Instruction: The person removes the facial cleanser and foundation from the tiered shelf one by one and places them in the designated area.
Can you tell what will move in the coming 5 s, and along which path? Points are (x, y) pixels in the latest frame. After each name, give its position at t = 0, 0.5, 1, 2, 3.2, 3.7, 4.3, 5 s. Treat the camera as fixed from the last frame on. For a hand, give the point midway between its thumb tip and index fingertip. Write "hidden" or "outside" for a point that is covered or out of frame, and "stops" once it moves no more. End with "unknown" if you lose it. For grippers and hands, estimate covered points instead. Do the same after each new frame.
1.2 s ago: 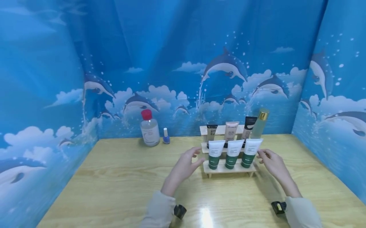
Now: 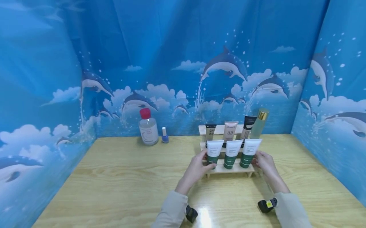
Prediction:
white and green facial cleanser tube: (214, 154) (211, 154) (202, 153) (149, 149) (123, 153) (124, 156) (125, 159) (122, 162)
left hand: (214, 158) (212, 158) (203, 158) (150, 152) (121, 159) (121, 161) (120, 162) (117, 164)

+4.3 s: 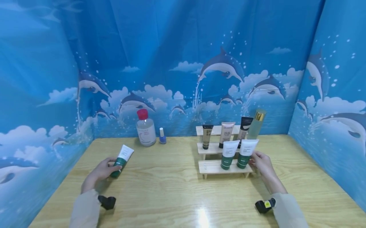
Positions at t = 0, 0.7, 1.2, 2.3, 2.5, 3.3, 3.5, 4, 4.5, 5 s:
left hand: (117, 163) (114, 164) (114, 164) (122, 154) (131, 153) (177, 152) (190, 155) (214, 160) (225, 158) (229, 157)

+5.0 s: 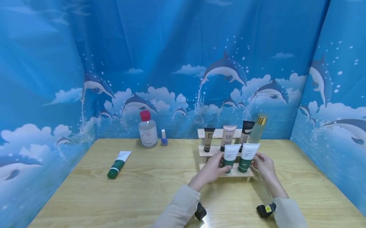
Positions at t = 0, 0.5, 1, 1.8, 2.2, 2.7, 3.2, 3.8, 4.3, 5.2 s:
white and green facial cleanser tube: (230, 158) (230, 158) (223, 160) (205, 159) (191, 158) (177, 156) (157, 152) (140, 152) (136, 155) (139, 160)
left hand: (230, 160) (231, 160) (224, 162) (207, 161) (193, 160) (179, 158) (159, 153) (142, 155) (137, 158) (136, 162)

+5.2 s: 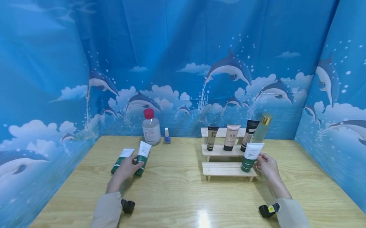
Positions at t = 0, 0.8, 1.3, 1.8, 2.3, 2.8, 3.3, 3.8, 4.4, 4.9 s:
left hand: (139, 159) (141, 160) (139, 161) (138, 162) (138, 159) (142, 155) (156, 154) (178, 156) (201, 161) (222, 162)

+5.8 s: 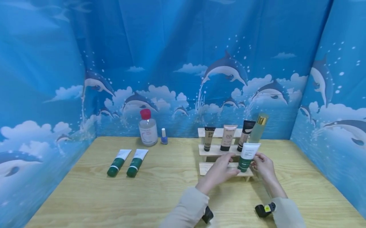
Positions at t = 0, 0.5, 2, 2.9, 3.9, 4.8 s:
white and green facial cleanser tube: (247, 157) (247, 157) (237, 159) (217, 158) (180, 150) (162, 152)
left hand: (239, 162) (246, 159) (239, 161) (219, 162) (181, 153) (162, 155)

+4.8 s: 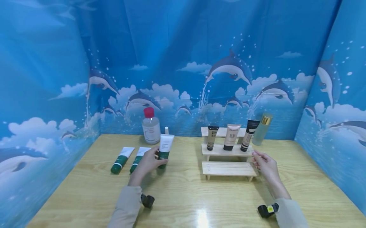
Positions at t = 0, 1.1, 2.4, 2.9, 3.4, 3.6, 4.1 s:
white and green facial cleanser tube: (165, 150) (162, 154) (161, 159) stops
left hand: (165, 154) (161, 160) (157, 158) (156, 158) (156, 156) (156, 155) (162, 150)

